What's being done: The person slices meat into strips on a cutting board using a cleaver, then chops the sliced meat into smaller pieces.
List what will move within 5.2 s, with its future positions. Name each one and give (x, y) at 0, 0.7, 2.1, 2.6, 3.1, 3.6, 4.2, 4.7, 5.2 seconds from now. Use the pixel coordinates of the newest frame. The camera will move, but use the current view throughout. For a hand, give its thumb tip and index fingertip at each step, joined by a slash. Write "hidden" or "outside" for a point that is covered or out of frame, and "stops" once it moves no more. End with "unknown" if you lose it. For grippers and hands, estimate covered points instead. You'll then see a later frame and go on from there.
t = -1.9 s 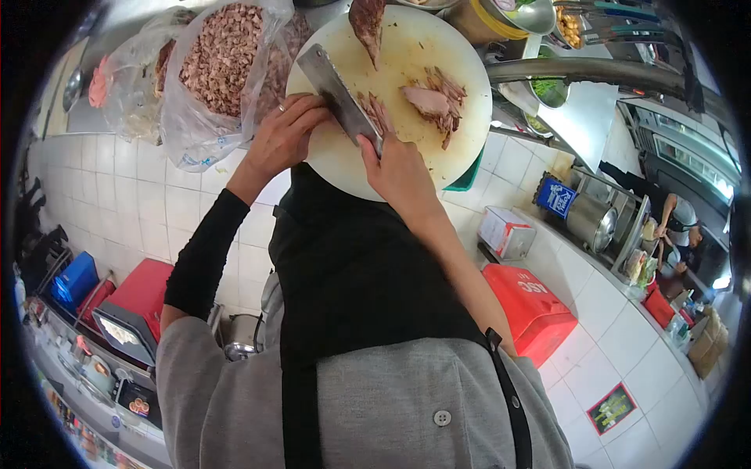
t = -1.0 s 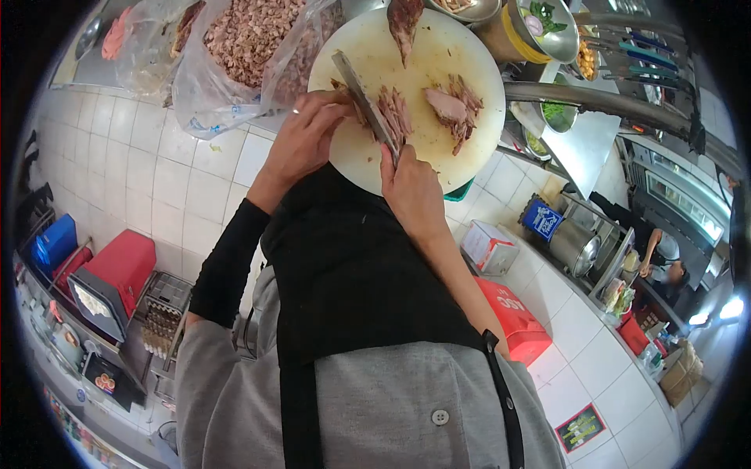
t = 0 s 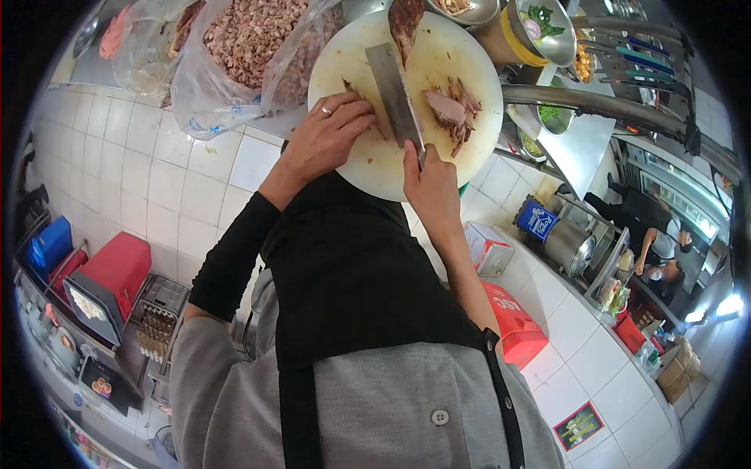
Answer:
steel cleaver: (397, 98) (381, 100) (358, 100) (424, 94) (432, 110) (362, 154) (373, 139) (371, 71) (376, 95)
bunch of meat strips: (367, 115) (373, 115) (385, 113) (392, 116) (412, 116) (522, 161) stops
pale pink meat chunk: (446, 107) (446, 107) (446, 107) (446, 107) (446, 107) (443, 114) (445, 90) (443, 132) (444, 131)
left hand: (356, 131)/(370, 120) (338, 108)/(351, 95) (329, 107)/(342, 95) (339, 125)/(353, 78) (377, 115)/(399, 90) (443, 114)/(453, 98) (453, 93)/(470, 75) (449, 128)/(460, 110) (450, 146)/(453, 123)
right hand: (405, 146)/(417, 161) (396, 146)/(412, 158) (379, 145)/(400, 159) (434, 154)/(445, 174) (437, 168)/(447, 190) (362, 166)/(378, 171) (382, 161)/(389, 170) (399, 152)/(406, 158) (394, 166)/(403, 166)

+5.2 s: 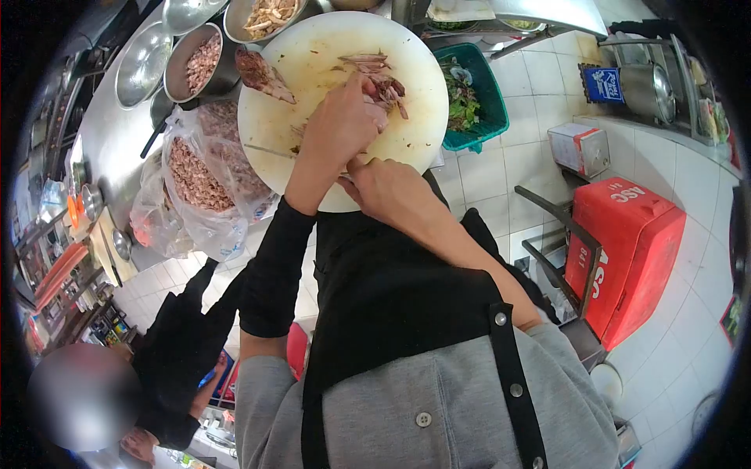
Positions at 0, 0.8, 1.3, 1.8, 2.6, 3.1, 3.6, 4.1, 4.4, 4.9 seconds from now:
steel cleaver: (279, 154) (282, 161) (345, 118) (345, 130) (339, 116) (321, 114) (319, 113) stops
bunch of meat strips: (300, 136) (300, 136) (318, 127) (326, 123) (359, 102) stops
pale pink meat chunk: (373, 108) (389, 116) (316, 154) (308, 156) (325, 153) (321, 157) (324, 170) (318, 169) stops
left hand: (381, 119)/(368, 97) (387, 130)/(393, 117) (310, 160)/(309, 135) (295, 175)/(288, 156) (313, 172)/(306, 153) (315, 170)/(297, 143) (314, 175)/(296, 141) (314, 179)/(284, 142) (312, 179)/(281, 147) (312, 180)/(277, 149)
right hand: (345, 184)/(361, 172) (347, 194)/(359, 191) (380, 153)/(406, 159) (383, 168)/(404, 171) (373, 150)/(393, 146) (355, 149)/(375, 142) (354, 151)/(374, 141) (350, 156)/(367, 143) (345, 163)/(357, 151) (345, 163)/(355, 144)

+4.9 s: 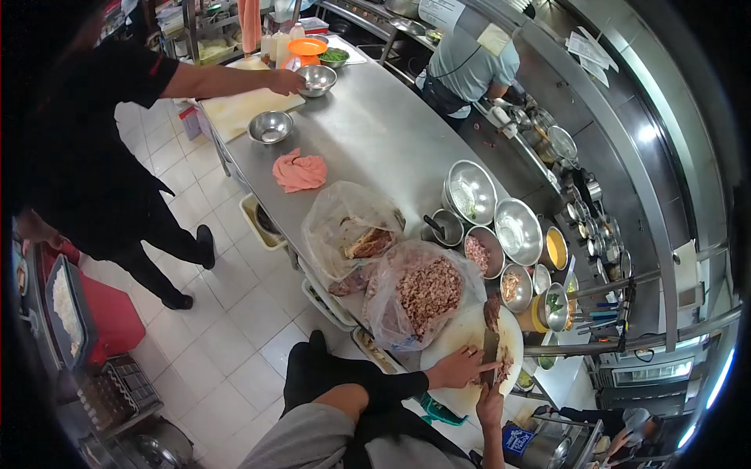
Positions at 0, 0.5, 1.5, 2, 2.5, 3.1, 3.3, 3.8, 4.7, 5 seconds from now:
steel cleaver: (489, 355) (491, 357) (491, 359) (491, 359) (491, 359) (490, 361) (490, 360) (493, 361) (497, 370) (496, 370)
left hand: (470, 377)/(501, 361) (471, 377)/(500, 359) (470, 374)/(500, 359) (469, 376)/(494, 361) (471, 374)/(490, 361) (474, 376)/(505, 361) (472, 374)/(506, 360) (463, 371)/(481, 356) stops
right hand: (485, 385)/(491, 382) (501, 379)/(505, 382) (443, 21)/(428, 22) (418, 18)/(408, 14) (440, 127)/(430, 130) (483, 403)/(492, 398) (488, 390)/(493, 389) (491, 389)/(495, 388) (485, 391)/(485, 398) (485, 391)/(484, 399)

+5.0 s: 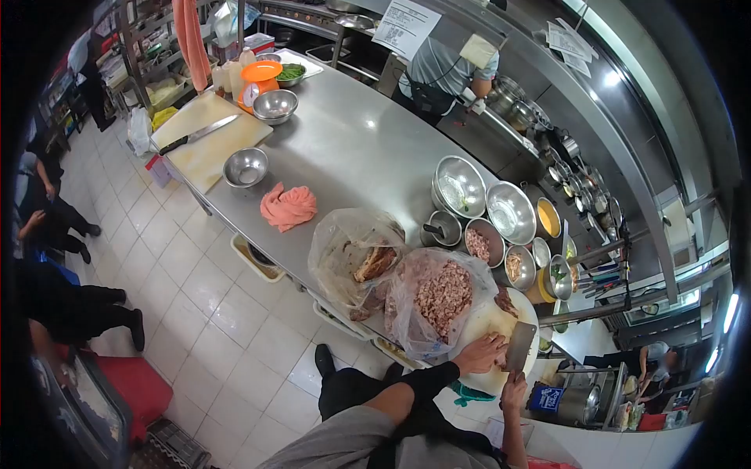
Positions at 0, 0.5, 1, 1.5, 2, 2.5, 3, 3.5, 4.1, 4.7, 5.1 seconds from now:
steel cleaver: (519, 349) (519, 345) (511, 342) (511, 354) (511, 340) (505, 336) (505, 336) (499, 336) (503, 333) (499, 332) (496, 330)
left hand: (491, 359)/(504, 344) (492, 360)/(503, 349) (496, 355)/(507, 346) (498, 358)/(508, 350) (496, 355)/(506, 348) (495, 352)/(505, 346) (494, 350)/(502, 345) (493, 347)/(499, 344) (494, 347)/(501, 343) (491, 344)/(498, 342) (513, 297)/(525, 292)
right hand: (513, 371)/(513, 377) (514, 368)/(514, 366) (516, 368)/(518, 370) (521, 379)/(524, 385) (520, 363)/(522, 368) (513, 361)/(517, 365) (513, 360)/(515, 365) (507, 361)/(509, 366) (512, 358)/(512, 364) (506, 357)/(508, 363) (502, 360)/(503, 365)

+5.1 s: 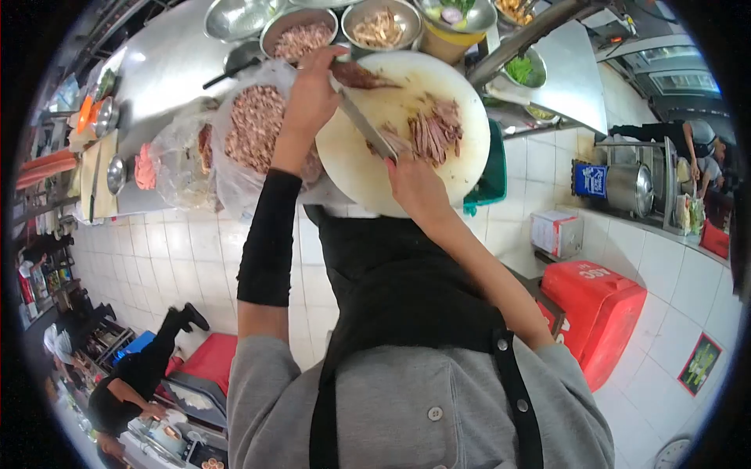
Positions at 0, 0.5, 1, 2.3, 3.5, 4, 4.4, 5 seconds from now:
steel cleaver: (366, 124) (393, 151) (452, 114) (489, 134) (487, 156) (469, 145) (470, 143) (469, 138)
bunch of meat strips: (428, 135) (428, 135) (421, 135) (410, 129) stops
dark tapered piece of roast meat: (358, 75) (370, 71) (197, 141) hidden hidden hidden hidden hidden
left hand: (331, 73)/(344, 54) (363, 81)/(358, 56) (195, 145)/(180, 142) (420, 138)/(417, 112) (441, 160)/(420, 105) (427, 168)/(419, 111) (441, 148)/(430, 113) (427, 149)/(428, 117)
right hand: (390, 167)/(405, 172) (421, 185)/(436, 191) (473, 160)/(483, 172) (488, 175)/(492, 189) (494, 197)/(498, 209) (477, 187)/(484, 195) (478, 184)/(485, 192) (479, 181)/(487, 188)

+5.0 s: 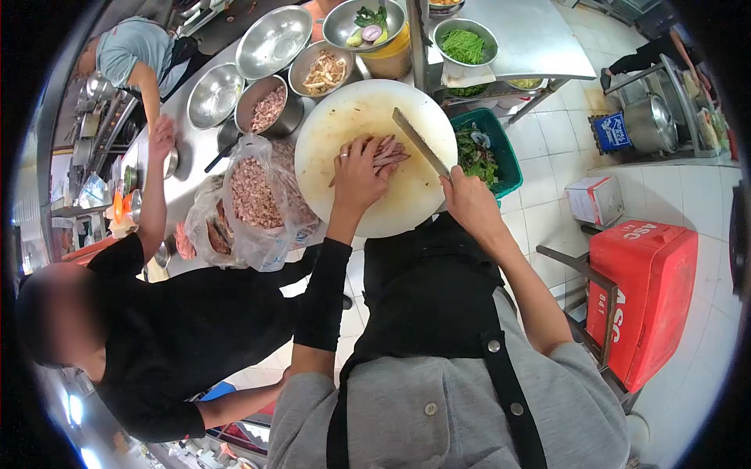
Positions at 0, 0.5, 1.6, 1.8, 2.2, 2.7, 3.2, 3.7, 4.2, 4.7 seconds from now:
steel cleaver: (420, 143) (394, 122) (397, 123) (406, 119) (412, 137) (401, 134) (389, 133) (384, 131) (369, 127) (368, 138)
left hand: (389, 167)/(379, 138) (366, 164)/(355, 148) (391, 160)/(383, 136) (385, 169)/(389, 143) (396, 160)/(384, 139) (391, 165)/(390, 150) (383, 159)/(383, 145) (381, 165)/(380, 152) (372, 159)/(370, 143) (369, 166)/(365, 151)
right hand: (444, 180)/(457, 184) (421, 167)/(428, 164) (431, 170)/(435, 154) (442, 160)/(447, 146) (436, 168)/(452, 176) (425, 167)/(442, 173) (414, 157)/(434, 162) (407, 159)/(425, 166) (394, 149)/(415, 153) (390, 159)/(412, 163)

